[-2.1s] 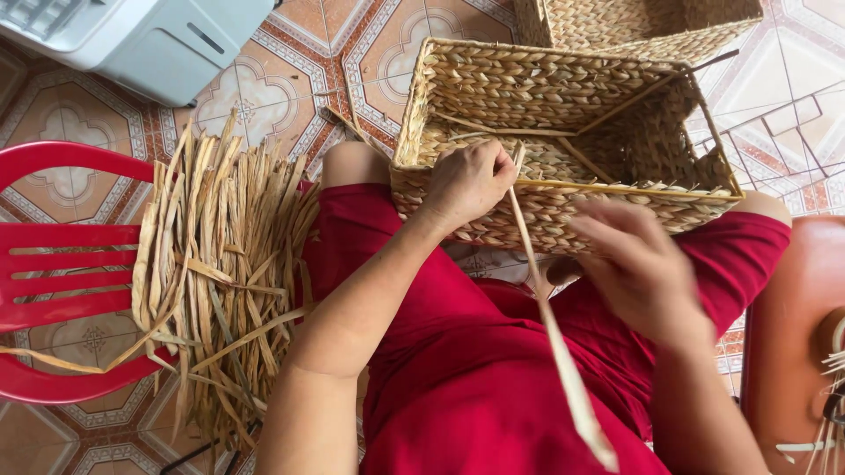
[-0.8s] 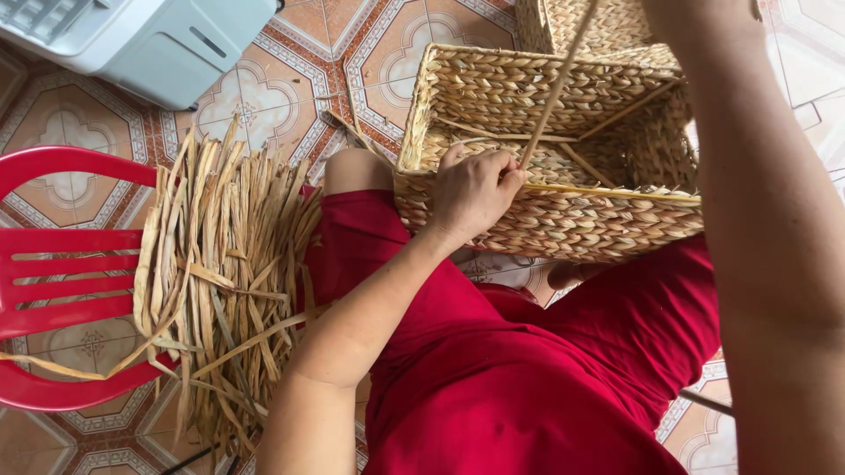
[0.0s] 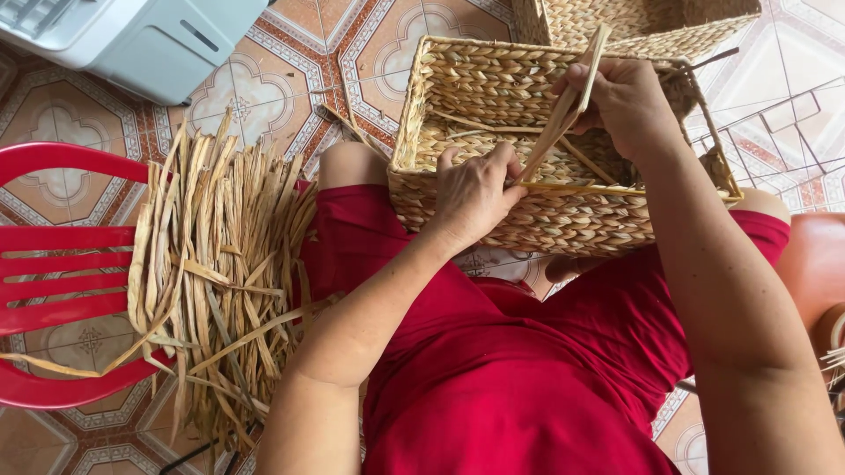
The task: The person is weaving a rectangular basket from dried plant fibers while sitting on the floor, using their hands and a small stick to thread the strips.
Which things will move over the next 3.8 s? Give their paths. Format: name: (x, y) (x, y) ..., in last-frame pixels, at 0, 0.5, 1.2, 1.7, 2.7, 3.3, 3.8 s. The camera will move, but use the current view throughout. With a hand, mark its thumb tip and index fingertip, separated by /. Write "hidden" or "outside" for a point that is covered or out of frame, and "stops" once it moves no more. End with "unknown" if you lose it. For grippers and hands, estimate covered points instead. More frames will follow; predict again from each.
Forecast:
dried plant fiber strip: (570, 92) (549, 121) (551, 290) (632, 273) (578, 76) (562, 97) (534, 136)
left hand: (524, 190)/(513, 163) (517, 176)/(511, 172) (515, 164)/(507, 171) (509, 165)/(504, 162) (529, 187)/(518, 172) (528, 189)/(516, 164) (531, 175)/(517, 169)
right hand: (578, 61)/(560, 87) (550, 117)/(546, 133) (602, 286)/(586, 278) (620, 272)/(612, 258) outside (567, 55)/(552, 78) (547, 116)/(547, 130)

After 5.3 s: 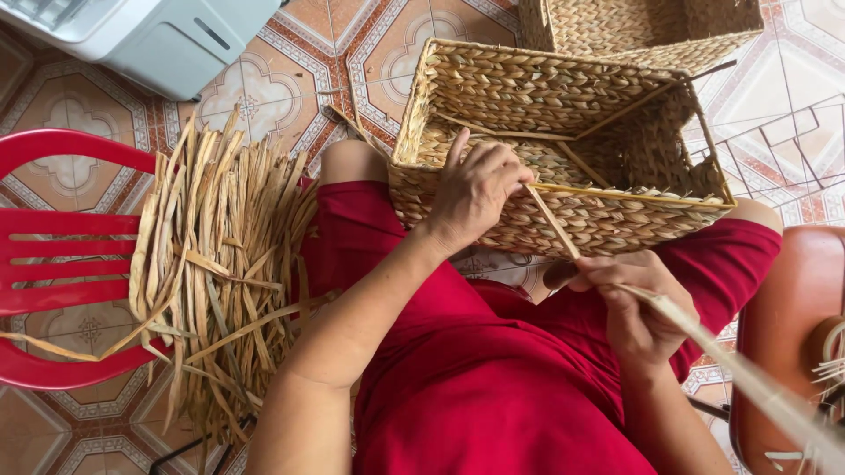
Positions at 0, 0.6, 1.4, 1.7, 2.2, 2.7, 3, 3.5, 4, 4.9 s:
dried plant fiber strip: (634, 290) (541, 62) (608, 82) (583, 96) (569, 105) (558, 108) (559, 110) (568, 106) (561, 106) (544, 121)
left hand: (523, 183)/(527, 177) (531, 168)/(519, 176) (539, 188)/(528, 179) (538, 193)/(527, 182) (530, 194)/(523, 166) (529, 188)/(523, 176) (523, 188)/(521, 166) (531, 192)/(524, 170) (524, 190)/(520, 170) (526, 168)/(519, 170)
right hand: (615, 275)/(608, 267) outside (663, 3)/(642, 20) (588, 67)/(574, 92) (572, 82)/(556, 107) (555, 106)/(542, 114) (552, 116)/(540, 121) (547, 141)/(537, 147) (542, 163)/(531, 158) (539, 198)/(546, 179)

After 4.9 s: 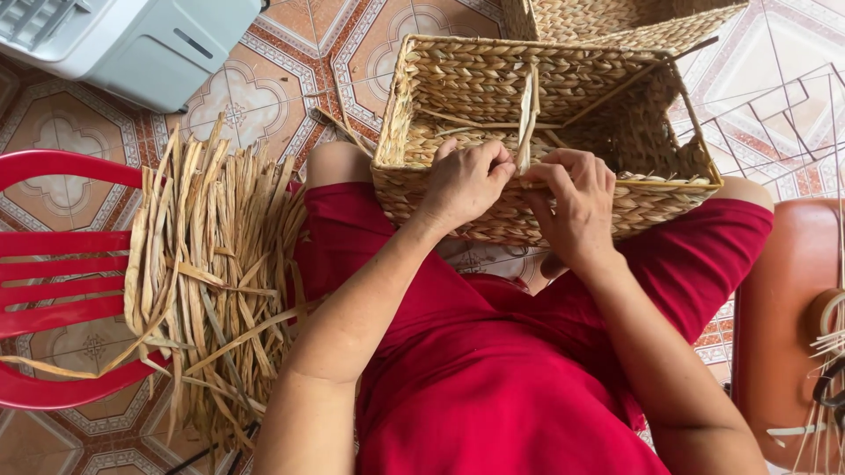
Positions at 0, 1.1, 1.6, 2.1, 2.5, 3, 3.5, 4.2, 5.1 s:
dried plant fiber strip: (528, 116) (637, 276) (578, 109) (593, 78) (557, 114) (545, 108) (549, 130) (553, 272) (579, 87)
left hand: (514, 164)/(506, 166) (510, 179)/(509, 173) (511, 175)/(518, 171) (530, 186)/(518, 182) (527, 189)/(518, 161) (532, 175)/(519, 174) (524, 167)/(518, 170) (529, 168)/(515, 171) (527, 187)/(520, 179)
right hand: (528, 194)/(533, 174) (628, 271)/(602, 254) (633, 36)/(623, 25) unknown

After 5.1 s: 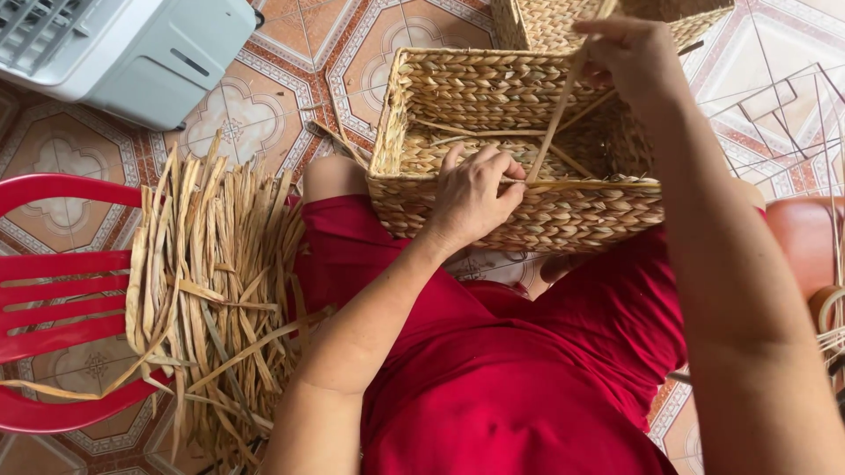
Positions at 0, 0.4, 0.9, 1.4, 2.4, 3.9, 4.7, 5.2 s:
dried plant fiber strip: (568, 87) (564, 104) (542, 127) (535, 137) (595, 270) (579, 124) (555, 144) (553, 271)
left hand: (522, 187)/(514, 179) (523, 192)/(513, 175) (516, 193)/(514, 164) (531, 170)/(518, 173) (527, 172)/(513, 169) (545, 194)/(534, 170) (548, 178)/(533, 182) (549, 175)/(531, 170)
right hand: (595, 41)/(591, 12) (588, 45)/(569, 69) (546, 88)/(534, 111) (577, 136)/(582, 128) (577, 226)/(564, 220) (589, 92)/(569, 112) (559, 206)/(559, 191) (582, 229)/(574, 194)

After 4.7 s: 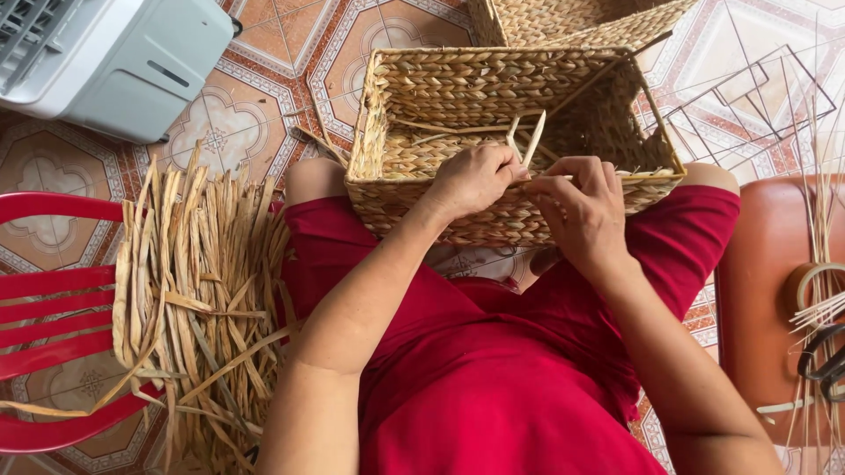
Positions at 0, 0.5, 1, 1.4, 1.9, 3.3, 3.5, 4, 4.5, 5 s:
dried plant fiber strip: (531, 139) (536, 266) (663, 204) (552, 71) (560, 109) (579, 237) (556, 263) (557, 177) (563, 121) (562, 134)
left hand: (527, 173)/(513, 178) (527, 170)/(510, 166) (525, 193)/(522, 179) (527, 165)/(515, 171) (527, 186)/(517, 177) (532, 169)/(515, 172) (531, 169)/(513, 172) (541, 197)/(529, 181) (538, 168)/(528, 176) (546, 193)/(533, 173)
right hand: (538, 201)/(537, 186) (561, 223)/(550, 188) (584, 198)/(575, 194) (569, 27)/(559, 16) (580, 63)/(564, 84) (605, 232)/(595, 205) (541, 221)/(533, 205) (581, 171)/(572, 167) (584, 87)/(582, 72) (572, 96)/(557, 111)

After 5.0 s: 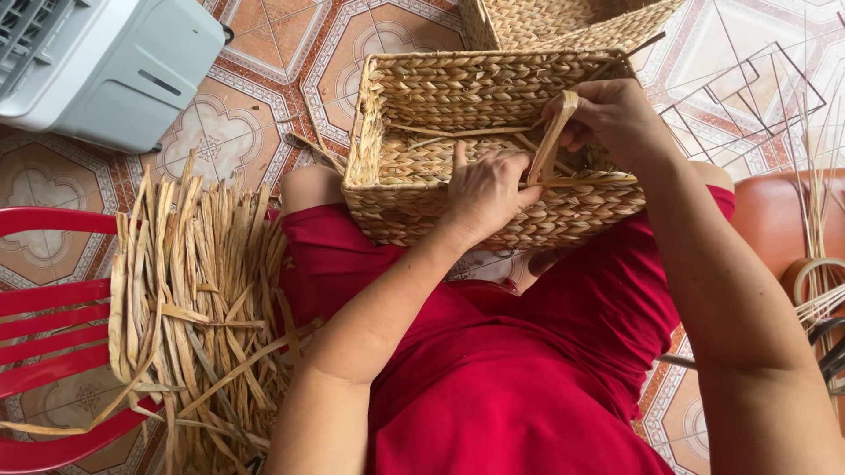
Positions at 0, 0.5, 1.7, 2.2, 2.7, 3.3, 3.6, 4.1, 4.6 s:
dried plant fiber strip: (554, 132) (553, 143) (631, 248) (556, 98) (569, 126) (551, 155) (551, 157) (628, 225) (576, 99)
left hand: (541, 191)/(527, 172) (537, 175)/(525, 173) (531, 192)/(533, 181) (529, 185)/(528, 171) (541, 195)/(529, 170) (542, 180)/(529, 170) (549, 173)/(527, 177) (542, 177)/(540, 173) (553, 168)/(542, 173)
right hand: (563, 94)/(549, 110) (571, 137)/(567, 132) (585, 230)/(577, 222) (560, 83)/(577, 40) (586, 87)/(579, 89) (552, 139)/(540, 136) (567, 184)/(567, 170) (717, 270)/(728, 276) (631, 39)/(622, 13)

